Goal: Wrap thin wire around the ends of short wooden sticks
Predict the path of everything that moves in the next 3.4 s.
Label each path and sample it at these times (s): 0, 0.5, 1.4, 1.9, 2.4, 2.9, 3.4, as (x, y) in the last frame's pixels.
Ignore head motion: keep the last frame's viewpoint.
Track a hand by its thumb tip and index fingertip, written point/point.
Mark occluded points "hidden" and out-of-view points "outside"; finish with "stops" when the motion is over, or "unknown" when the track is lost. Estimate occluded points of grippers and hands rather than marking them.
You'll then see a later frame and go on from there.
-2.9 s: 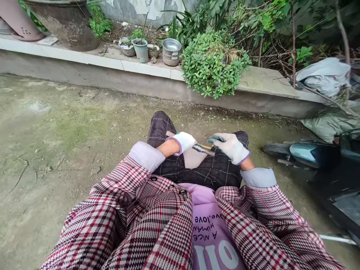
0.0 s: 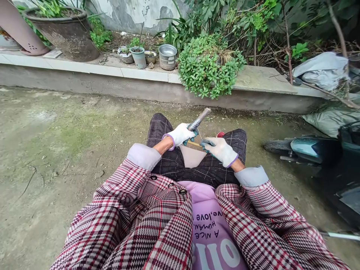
wooden stick with wire coil: (191, 128) (189, 142) (189, 132) (192, 133) (195, 134) (188, 146) (193, 133)
left hand: (196, 135)/(197, 134) (184, 143)/(186, 144) (189, 136)/(190, 137) unknown
right hand: (204, 145)/(201, 147) (208, 144)/(205, 145) (199, 151)/(196, 152) (206, 145)/(205, 148) (207, 142)/(203, 143) (203, 150)/(203, 152) (207, 142)/(204, 143)

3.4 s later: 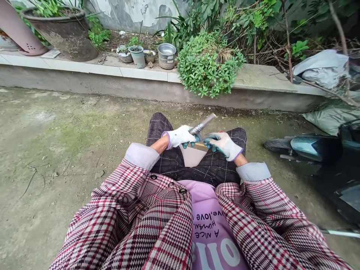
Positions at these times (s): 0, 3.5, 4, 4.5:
wooden stick with wire coil: (193, 132) (197, 143) (186, 130) (195, 152)
left hand: (198, 139)/(197, 138) (199, 144)/(197, 139) (187, 135)/(187, 135) (200, 147)/(198, 143)
right hand: (207, 141)/(204, 142) (207, 144)/(204, 145) (200, 150)/(197, 152) (208, 144)/(205, 146)

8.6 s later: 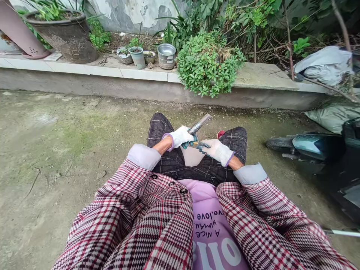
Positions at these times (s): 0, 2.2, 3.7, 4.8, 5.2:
wooden stick with wire coil: (191, 132) (192, 135) (176, 114) (180, 86) (165, 76)
small thin wooden stick: hidden hidden hidden (208, 132) (203, 112)
thin metal wire: hidden hidden (198, 128) (195, 101) hidden
left hand: (197, 140)/(194, 137) (197, 145)/(196, 143) (186, 124)/(187, 121) (188, 94)/(188, 95) (178, 75)/(177, 79)
right hand: (201, 148)/(199, 150) (203, 151)/(198, 145) (217, 129)/(219, 129) (206, 114)/(208, 114) (208, 103)/(208, 106)

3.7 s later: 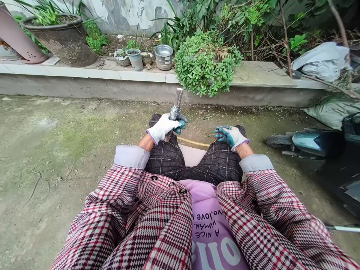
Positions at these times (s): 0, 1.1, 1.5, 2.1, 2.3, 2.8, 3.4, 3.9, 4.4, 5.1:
wooden stick with wire coil: (174, 115) (177, 87) (162, 77) (183, 89) (190, 94) (186, 102) (194, 113) (188, 119) (191, 107) (189, 124)
small thin wooden stick: hidden (207, 132) (201, 112) (196, 118) (196, 118) (196, 118) (200, 125) (197, 121) (196, 120) (199, 120)
thin metal wire: (197, 127) (192, 101) hidden hidden hidden hidden hidden hidden hidden (198, 115)
left hand: (184, 124)/(185, 121) (186, 94)/(186, 95) (175, 76)/(174, 79) (190, 92)/(189, 94) (195, 100)/(196, 100) (190, 106)/(191, 107) (195, 115)/(194, 116) (186, 117)/(187, 121) (193, 109)/(193, 111) (188, 121)/(188, 125)
right hand: (216, 128)/(218, 128) (204, 114)/(206, 114) (207, 102)/(206, 106) (205, 105)/(202, 101) (194, 98)/(193, 101) (195, 105)/(193, 108) (201, 111)/(202, 112) (196, 111)/(195, 113) (200, 108)/(200, 111) (202, 108)/(202, 111)

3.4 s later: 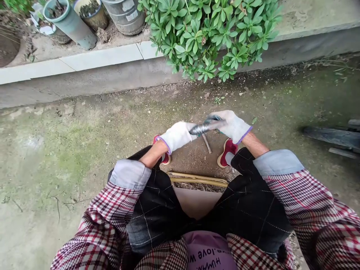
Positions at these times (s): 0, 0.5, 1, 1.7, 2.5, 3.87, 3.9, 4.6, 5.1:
wooden stick with wire coil: (195, 130) (188, 133) (190, 120) (190, 140) (184, 121) (190, 130) (190, 130) (185, 110) (185, 128)
small thin wooden stick: (206, 143) (201, 144) (199, 138) (205, 138) hidden (198, 140) (199, 141) (201, 128) (199, 147)
thin metal wire: hidden hidden hidden (202, 129) hidden hidden hidden (196, 115) hidden
left hand: (198, 135)/(196, 136) (184, 133)/(186, 134) (194, 126)/(193, 125) (187, 138)/(189, 140) (184, 124)/(184, 125) (185, 129)/(187, 130) (185, 130)/(187, 130) (187, 119)/(189, 117) (179, 129)/(180, 130)
right hand: (208, 122)/(209, 125) (199, 132)/(197, 134) (205, 120)/(205, 125) (209, 120)/(208, 123) (198, 134)/(195, 135) (202, 127)/(200, 130) (203, 126)/(200, 129) (196, 120)/(200, 124) (201, 128)/(201, 131)

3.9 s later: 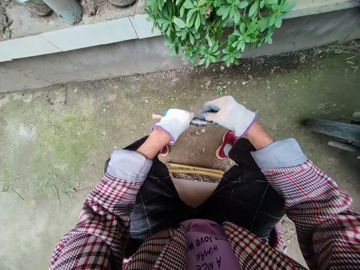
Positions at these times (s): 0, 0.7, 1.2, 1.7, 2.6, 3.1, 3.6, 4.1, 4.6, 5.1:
wooden stick with wire coil: (190, 120) (184, 98) (184, 118) (189, 121) (184, 122) (184, 102) (180, 95) (173, 86) (171, 85) (168, 82)
small thin wooden stick: (198, 132) (201, 117) (198, 138) (206, 136) (221, 133) (203, 128) (213, 135) (200, 123) (210, 141) (199, 129)
thin metal wire: hidden (196, 103) hidden hidden hidden (194, 108) (197, 121) (189, 97) (190, 105) (190, 102)
left hand: (184, 120)/(186, 120) (187, 108)/(188, 106) (178, 118)/(179, 120) (185, 122)/(186, 124) (178, 123)/(179, 125) (186, 111)/(188, 111) unknown
right hand: (203, 116)/(200, 119) (196, 109)/(200, 113) (201, 118)/(201, 121) (201, 110)/(202, 113) (199, 120)/(200, 123) (195, 114)/(198, 118) (204, 117)/(202, 120) (196, 113)/(196, 117) (202, 119)/(196, 122) (201, 118)/(197, 122)

